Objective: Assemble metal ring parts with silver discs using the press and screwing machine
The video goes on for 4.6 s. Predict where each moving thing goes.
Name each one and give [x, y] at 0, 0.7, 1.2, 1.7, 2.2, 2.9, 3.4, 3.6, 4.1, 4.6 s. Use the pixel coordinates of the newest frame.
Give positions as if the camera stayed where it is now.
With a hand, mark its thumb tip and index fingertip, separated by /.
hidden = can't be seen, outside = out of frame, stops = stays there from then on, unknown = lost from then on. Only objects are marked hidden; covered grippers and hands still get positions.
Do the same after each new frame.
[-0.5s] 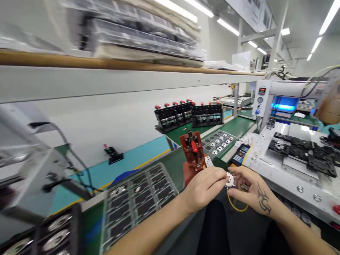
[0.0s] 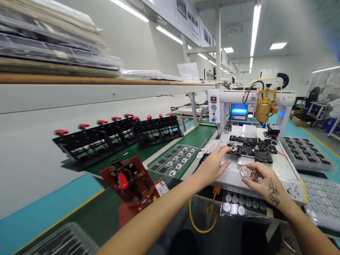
metal ring part: [245, 172] [251, 151] [233, 149] [224, 138] stops
metal ring part: [234, 149] [235, 139] [209, 156] [201, 190] [240, 221] [241, 216] [239, 215] [225, 211] [212, 209] [211, 210]
silver disc: hidden hidden hidden hidden [250, 217] [256, 224] [269, 226] [252, 220] [241, 217] [228, 219]
left hand: [185, 164]/[188, 155] [189, 146]/[188, 140] [168, 166]/[169, 156] [166, 191]/[165, 180] [191, 228]/[194, 214] [194, 226]/[196, 214] [198, 223]/[195, 210] [192, 226]/[188, 211] [182, 222]/[187, 213] [184, 226]/[188, 215]
right hand: [198, 182]/[199, 173] [200, 156]/[202, 152] [187, 152]/[189, 152] [232, 164]/[231, 162] [208, 212]/[205, 209] [204, 227]/[200, 227] [212, 215]/[211, 213] [202, 216]/[206, 217] [199, 218]/[204, 230] [190, 223]/[194, 232]

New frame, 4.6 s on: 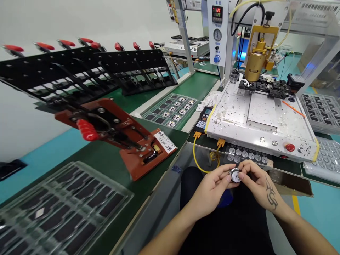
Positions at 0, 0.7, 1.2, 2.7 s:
metal ring part: [235, 175] [236, 175] [234, 166] [193, 126]
silver disc: [236, 176] [236, 175] [234, 167] [189, 129]
red-handled press lever: [87, 130] [87, 130] [87, 130] [104, 34]
left hand: [191, 179]/[193, 168] [194, 183]/[195, 172] [187, 176]/[184, 166] outside
right hand: [196, 176]/[198, 182] [195, 177]/[200, 182] [190, 171]/[190, 172] [146, 159]/[144, 146]

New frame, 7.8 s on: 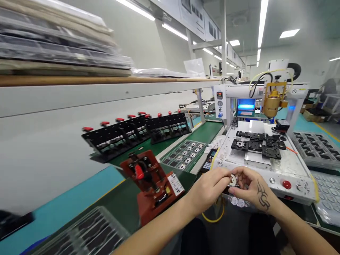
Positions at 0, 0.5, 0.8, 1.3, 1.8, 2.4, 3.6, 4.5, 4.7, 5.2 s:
metal ring part: [240, 144] [241, 144] [245, 136] [220, 148] [215, 178] [244, 220] [233, 210] [223, 207] stops
metal ring part: [233, 181] [299, 178] [277, 156] [242, 145] [224, 129] stops
silver disc: hidden [241, 208] [241, 208] [241, 208] [241, 208] hidden [245, 206] [222, 202] [218, 204] [215, 203]
left hand: [184, 185]/[189, 184] [197, 150]/[196, 145] [197, 143]/[196, 138] [179, 157]/[178, 147] [176, 183]/[175, 172] [193, 222]/[195, 209] [197, 218]/[192, 206] [187, 214]/[192, 208] stops
right hand: [185, 191]/[187, 178] [238, 177]/[241, 168] [219, 158]/[223, 154] [194, 150]/[197, 148] [216, 150]/[215, 147] [218, 203]/[216, 201] [207, 207]/[209, 212] [201, 211]/[205, 222] [196, 214]/[200, 222] [194, 215]/[199, 223]

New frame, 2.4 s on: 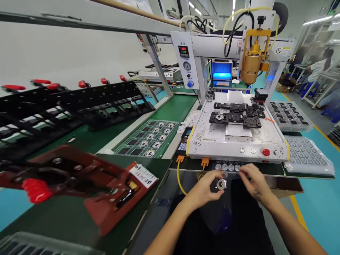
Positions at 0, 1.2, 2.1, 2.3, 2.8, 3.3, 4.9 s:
metal ring part: [222, 184] [215, 180] [206, 182] [206, 181] [206, 181] [208, 182] [186, 184]
silver disc: hidden [228, 177] [211, 180] [206, 182] [204, 182] [206, 182] [187, 184]
left hand: [176, 195]/[178, 183] [180, 193]/[174, 183] [170, 196]/[175, 186] [171, 196]/[175, 186] [172, 197]/[177, 186] [175, 200]/[177, 187] [137, 201]/[140, 192]
right hand: [199, 173]/[196, 172] [190, 181]/[191, 183] [184, 189]/[189, 196] [179, 192]/[183, 197] [178, 193]/[182, 198] [178, 193]/[181, 198] [152, 206]/[142, 192]

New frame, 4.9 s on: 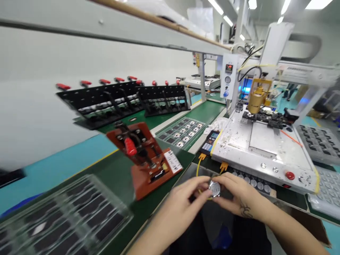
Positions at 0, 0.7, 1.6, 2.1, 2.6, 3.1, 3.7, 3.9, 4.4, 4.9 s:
metal ring part: [214, 188] [205, 179] [201, 199] [225, 212] [192, 159] [156, 155] [141, 159] stops
metal ring part: [158, 174] [158, 174] hidden hidden [128, 191] [105, 200] [104, 200] [99, 202] [144, 177] [151, 180]
silver disc: hidden [146, 180] hidden hidden [129, 190] [108, 199] [106, 198] [101, 201] [143, 177] [150, 181]
silver disc: [215, 189] [202, 176] [195, 195] [211, 203] [192, 158] [161, 154] [152, 156] hidden hidden hidden
red-handled press lever: [130, 147] [99, 103] [92, 120] [92, 120] [92, 120] [92, 120] [125, 93] [104, 128] [120, 135] [120, 135]
left hand: [163, 190]/[166, 184] [38, 79]/[56, 93] unknown
right hand: [172, 200]/[167, 184] [156, 182]/[156, 166] [152, 194]/[154, 172] [161, 197]/[163, 173] [142, 172]/[141, 165] [118, 181]/[108, 177] [49, 72]/[52, 97] [49, 140]/[48, 156] [101, 178]/[86, 171] [79, 237]/[85, 238]

